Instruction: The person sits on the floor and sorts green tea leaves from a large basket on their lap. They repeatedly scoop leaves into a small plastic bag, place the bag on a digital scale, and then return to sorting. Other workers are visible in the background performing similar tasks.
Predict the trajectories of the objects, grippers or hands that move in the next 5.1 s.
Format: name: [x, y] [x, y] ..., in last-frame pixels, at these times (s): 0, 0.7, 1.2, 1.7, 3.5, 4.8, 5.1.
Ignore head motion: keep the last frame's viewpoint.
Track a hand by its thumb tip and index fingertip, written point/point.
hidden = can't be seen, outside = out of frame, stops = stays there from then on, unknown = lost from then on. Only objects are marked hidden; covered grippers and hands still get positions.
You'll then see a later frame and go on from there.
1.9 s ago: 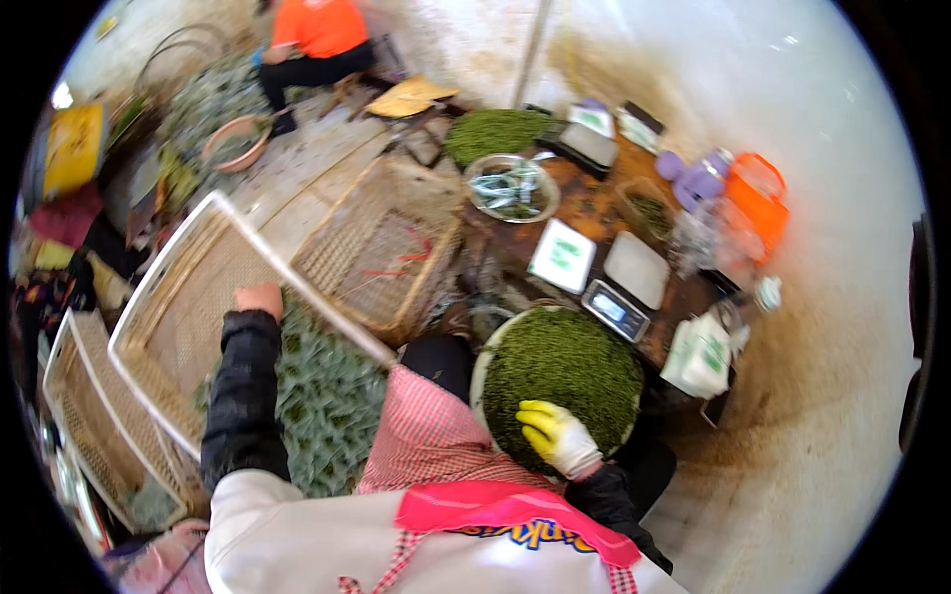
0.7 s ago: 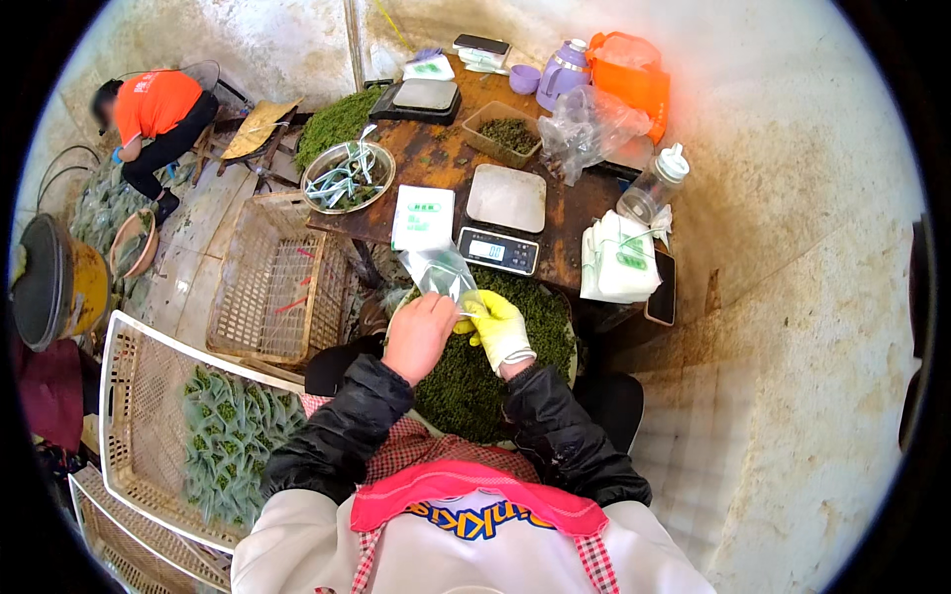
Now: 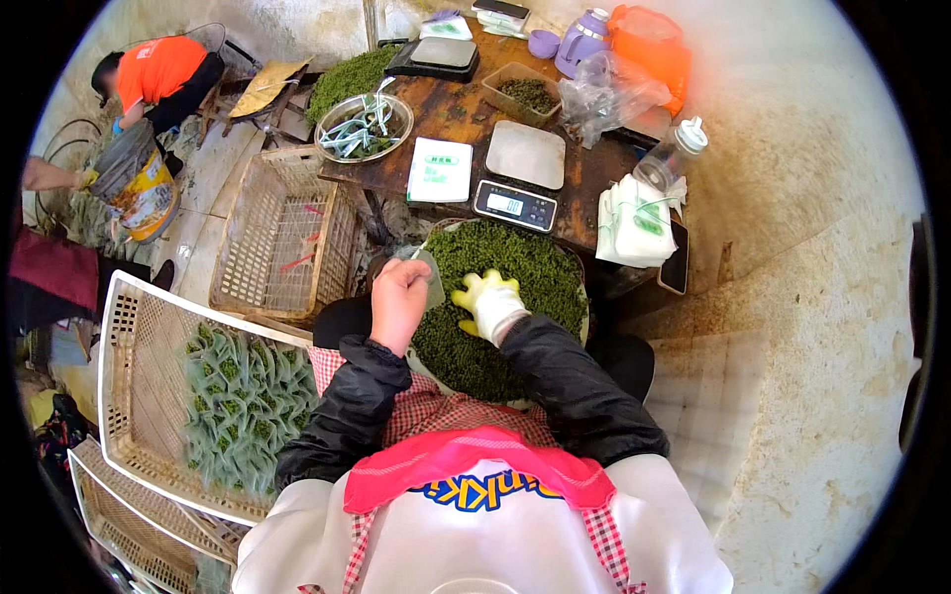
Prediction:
small clear plastic bag: [425, 278] [494, 315] [498, 305] [492, 306] [499, 320] [515, 162] [515, 162]
handful of green leaves: hidden [555, 290] [542, 274] [506, 292] hidden hidden hidden
left hand: [418, 279]/[424, 272] [491, 299]/[491, 297] [483, 303]/[488, 290] [475, 312]/[487, 286] [491, 301]/[496, 298] [517, 302]/[519, 286] [509, 299]/[513, 286]
right hand: [468, 329]/[460, 301] [541, 292]/[547, 265] [549, 281]/[549, 237] [506, 311]/[521, 256] [561, 288]/[554, 272] [533, 287]/[521, 273] [515, 299]/[509, 285]

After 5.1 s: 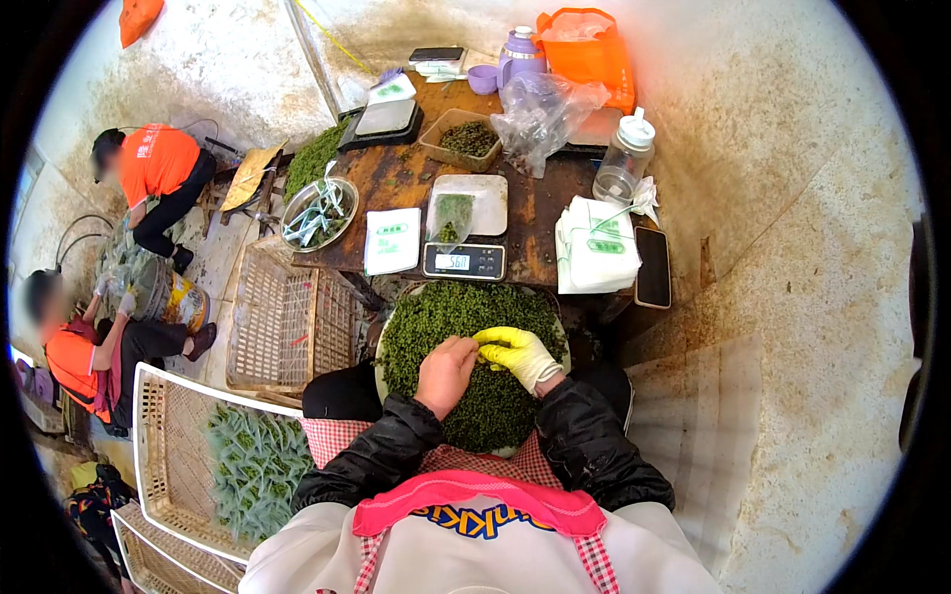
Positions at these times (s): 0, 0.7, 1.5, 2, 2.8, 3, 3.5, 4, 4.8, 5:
small clear plastic bag: [453, 217] [454, 218] [453, 218] [453, 218] [453, 218] [450, 220] [441, 350] [384, 372] [186, 452] hidden
left hand: [472, 353]/[474, 340] [438, 253]/[442, 240] [435, 294]/[436, 290] [429, 268]/[418, 255] [429, 261]/[438, 249] [428, 253]/[433, 240] [426, 368]/[443, 354] [372, 386]/[373, 378] [192, 455]/[196, 457] [218, 444]/[219, 447]
right hand: [482, 351]/[477, 338] [477, 363]/[476, 350] [470, 353]/[466, 342] [481, 337]/[468, 342] [488, 372]/[466, 352] [484, 359]/[465, 337] [458, 345]/[430, 317] [415, 369]/[406, 361] [386, 414]/[363, 400] [423, 415]/[403, 400]

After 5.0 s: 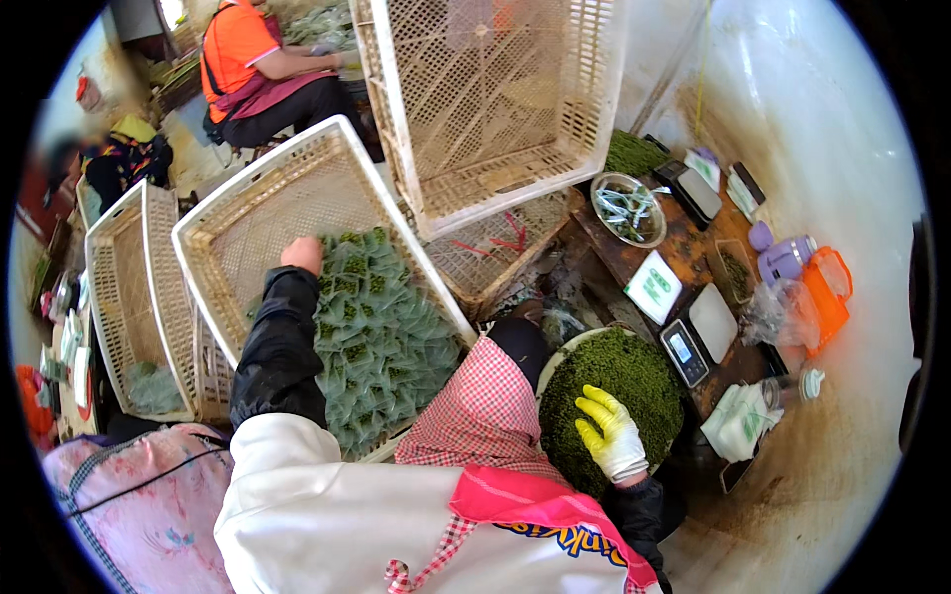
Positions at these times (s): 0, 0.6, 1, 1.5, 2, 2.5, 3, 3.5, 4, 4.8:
small clear plastic bag: hidden hidden [645, 283] [644, 328] [606, 344] [593, 373] [613, 402] [604, 400] [584, 390] [615, 416]
handful of green leaves: hidden hidden hidden hidden hidden hidden [667, 409] [641, 408] [620, 415] hidden
left hand: [318, 248]/[314, 250] [596, 304]/[593, 302] [618, 301]/[619, 298] [632, 363]/[637, 361] [612, 357]/[620, 356] [597, 363]/[600, 359] [618, 392]/[623, 389] [604, 392]/[614, 388] [616, 401]/[621, 401] [623, 402]/[629, 401]
right hand: [580, 426]/[581, 404] [573, 435]/[574, 416] [574, 439]/[576, 423] [646, 360]/[646, 352] [572, 439]/[581, 401] [584, 421]/[588, 404] [669, 421]/[691, 386] [648, 404]/[660, 379] [618, 414]/[634, 391] [638, 427]/[661, 396]

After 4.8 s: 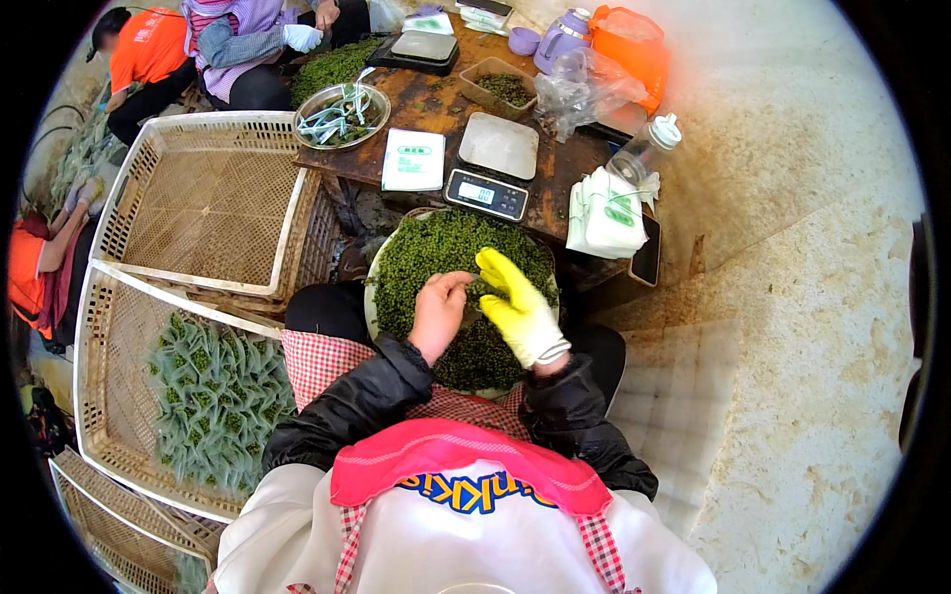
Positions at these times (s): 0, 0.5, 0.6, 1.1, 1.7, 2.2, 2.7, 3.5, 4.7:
small clear plastic bag: [468, 301] [469, 299] [471, 299] [490, 206] [498, 148] stops
left hand: [460, 286]/[467, 280] [455, 282]/[460, 279] [460, 287]/[468, 285] [486, 174]/[490, 172] [446, 191]/[450, 174] [476, 178]/[480, 169] [469, 185]/[469, 184] [458, 270]/[458, 250] [439, 194]/[449, 197]
right hand: [485, 301]/[483, 257] [509, 290]/[499, 261] [506, 299]/[476, 282] [526, 275]/[519, 262] [507, 276]/[502, 267] [503, 281]/[496, 271] [499, 286]/[491, 277] stops

